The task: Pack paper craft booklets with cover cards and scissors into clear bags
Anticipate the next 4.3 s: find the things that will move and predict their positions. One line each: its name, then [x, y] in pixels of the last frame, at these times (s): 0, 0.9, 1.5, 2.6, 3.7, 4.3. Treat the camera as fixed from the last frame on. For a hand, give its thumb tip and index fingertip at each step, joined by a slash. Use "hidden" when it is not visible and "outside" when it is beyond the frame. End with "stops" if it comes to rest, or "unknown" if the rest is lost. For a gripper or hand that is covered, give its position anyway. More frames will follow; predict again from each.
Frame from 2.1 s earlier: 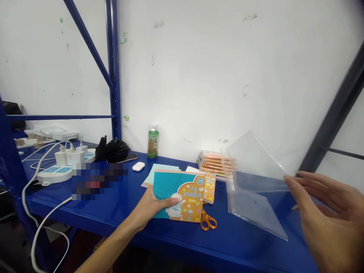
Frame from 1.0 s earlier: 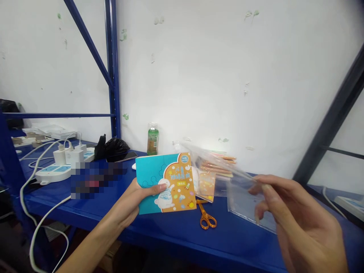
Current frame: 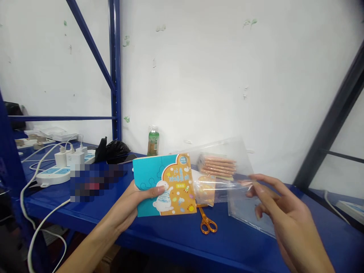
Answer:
teal paper booklet with orange rabbit cover: [165, 185] [160, 182] [159, 180] [177, 215] [184, 204] [176, 207]
clear plastic bag: [219, 168] [216, 172] [218, 171] [183, 211] [184, 206] [176, 212]
left hand: [168, 185]/[166, 171] [163, 181]/[156, 165] [165, 177]/[157, 163] [165, 203]/[171, 193] [173, 190]/[171, 172] [167, 180]/[166, 180]
right hand: [253, 183]/[249, 178] [248, 186]/[243, 181] [249, 186]/[244, 182] [214, 202]/[203, 187] [199, 190]/[192, 187] [201, 231]/[196, 205]

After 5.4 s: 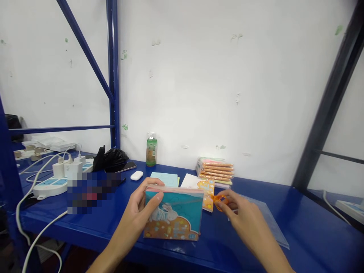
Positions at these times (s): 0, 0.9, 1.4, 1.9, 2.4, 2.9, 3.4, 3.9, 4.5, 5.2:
teal paper booklet with orange rabbit cover: [173, 215] [175, 217] [176, 219] [175, 219] [174, 219] [178, 217] [179, 221] stops
clear plastic bag: [173, 218] [175, 218] [176, 220] [175, 220] [174, 220] [178, 218] [179, 221] stops
orange scissors: [219, 199] [194, 207] [195, 215] [186, 216] [185, 221] [184, 226] [185, 231] stops
left hand: [163, 190]/[163, 188] [166, 194]/[167, 191] [168, 198]/[169, 193] [168, 199]/[170, 193] [167, 197]/[170, 192] [168, 198]/[168, 188] [165, 198]/[158, 203] [165, 198]/[151, 208] [166, 199]/[167, 187] [167, 199]/[172, 195]
right hand: [219, 201]/[217, 201] [206, 210]/[194, 205] [201, 215]/[195, 218] [198, 215]/[186, 210] [198, 216]/[186, 204] [206, 200]/[199, 195] [209, 204]/[204, 205] [202, 205]/[213, 206] [201, 204]/[198, 204] [200, 203]/[199, 204]

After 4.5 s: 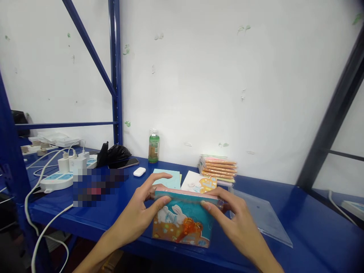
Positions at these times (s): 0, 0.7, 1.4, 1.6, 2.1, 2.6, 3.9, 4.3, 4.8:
teal paper booklet with orange rabbit cover: [183, 219] [183, 219] [183, 156] [186, 152] [190, 160] [186, 169] stops
clear plastic bag: [183, 219] [183, 219] [183, 156] [186, 152] [190, 160] [186, 169] stops
orange scissors: [190, 229] [190, 229] [187, 161] [187, 156] [193, 165] hidden hidden hidden hidden
orange scissors: hidden hidden [193, 214] [193, 214] [193, 214] [193, 214] [198, 208] stops
stack of colored craft sheets: [168, 180] [168, 180] [168, 180] [168, 180] [168, 180] [168, 180] [161, 203] [162, 209] [163, 204]
left hand: [170, 195]/[171, 183] [171, 195]/[176, 192] [175, 147]/[175, 143] [181, 144]/[181, 142] [187, 150]/[186, 148] [187, 159]/[186, 157] [167, 194]/[163, 183] [167, 198]/[160, 190] [159, 188]/[143, 186]
right hand: [204, 201]/[202, 201] [204, 199]/[202, 201] [257, 182]/[254, 168] [251, 184]/[245, 169] [245, 184]/[240, 171] [240, 186]/[233, 175] [210, 208]/[210, 209] [213, 206]/[211, 208] [191, 215]/[189, 205]

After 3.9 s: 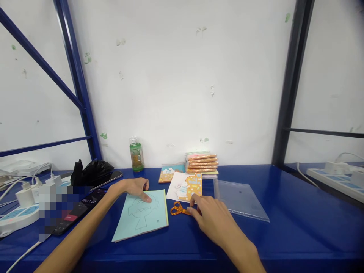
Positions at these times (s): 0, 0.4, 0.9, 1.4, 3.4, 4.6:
orange scissors: [181, 210] [182, 209] [177, 217] stops
stack of colored craft sheets: [142, 215] [141, 221] [135, 217] [159, 212] [154, 208] [155, 211]
left hand: [150, 203]/[146, 191] [149, 208]/[143, 201] [133, 200]/[118, 202] [153, 206]/[149, 196] [79, 187]/[55, 179] [155, 204]/[151, 194]
right hand: [192, 206]/[192, 208] [194, 204]/[193, 207] [167, 220]/[168, 210] [177, 209]/[173, 201] [172, 204]/[166, 196] [170, 208]/[166, 194]

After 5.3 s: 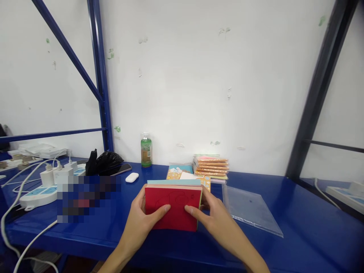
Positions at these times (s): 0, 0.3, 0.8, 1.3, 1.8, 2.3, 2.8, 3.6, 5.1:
stack of colored craft sheets: [173, 207] [173, 208] [173, 208] [173, 208] [168, 203] [162, 197] [163, 198] [163, 201] [174, 212]
orange rabbit cover card: [197, 180] [197, 180] [197, 180] [195, 181] [199, 185] [198, 178] [197, 175] [180, 190] [188, 215]
left hand: [172, 201]/[163, 186] [172, 202]/[164, 192] [174, 204]/[170, 198] [174, 206]/[172, 200] [168, 197]/[166, 192] [157, 189]/[158, 185] [158, 191]/[158, 186] [162, 192]/[162, 187] [181, 212]/[176, 202]
right hand: [187, 205]/[184, 190] [184, 212]/[179, 196] [196, 195]/[188, 187] [204, 194]/[202, 187] [203, 192]/[201, 184] [214, 180]/[209, 170] [220, 178]/[215, 168] [197, 191]/[190, 188] [195, 194]/[189, 186]

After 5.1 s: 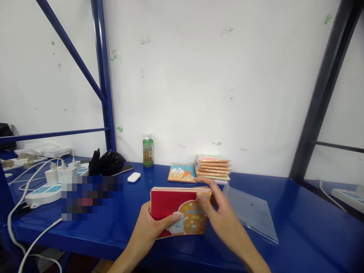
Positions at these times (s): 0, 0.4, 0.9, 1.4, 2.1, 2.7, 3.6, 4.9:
stack of colored craft sheets: [176, 212] [179, 213] [179, 211] [180, 211] [180, 211] [180, 211] [180, 211] [159, 194]
orange rabbit cover card: [191, 215] [195, 217] [193, 215] [192, 215] [192, 214] [192, 214] [191, 214] [172, 186]
left hand: [183, 212]/[178, 202] [186, 219]/[183, 202] [184, 221]/[182, 200] [185, 219]/[183, 197] [185, 220]/[184, 197] [185, 220]/[183, 199] [185, 219]/[184, 198] [165, 195]/[160, 185]
right hand: [197, 195]/[191, 186] [202, 188]/[197, 186] [205, 184]/[199, 194] [204, 183]/[197, 195] [204, 182]/[197, 197] [204, 182]/[197, 197] [205, 183]/[197, 197] [264, 198]/[277, 218]

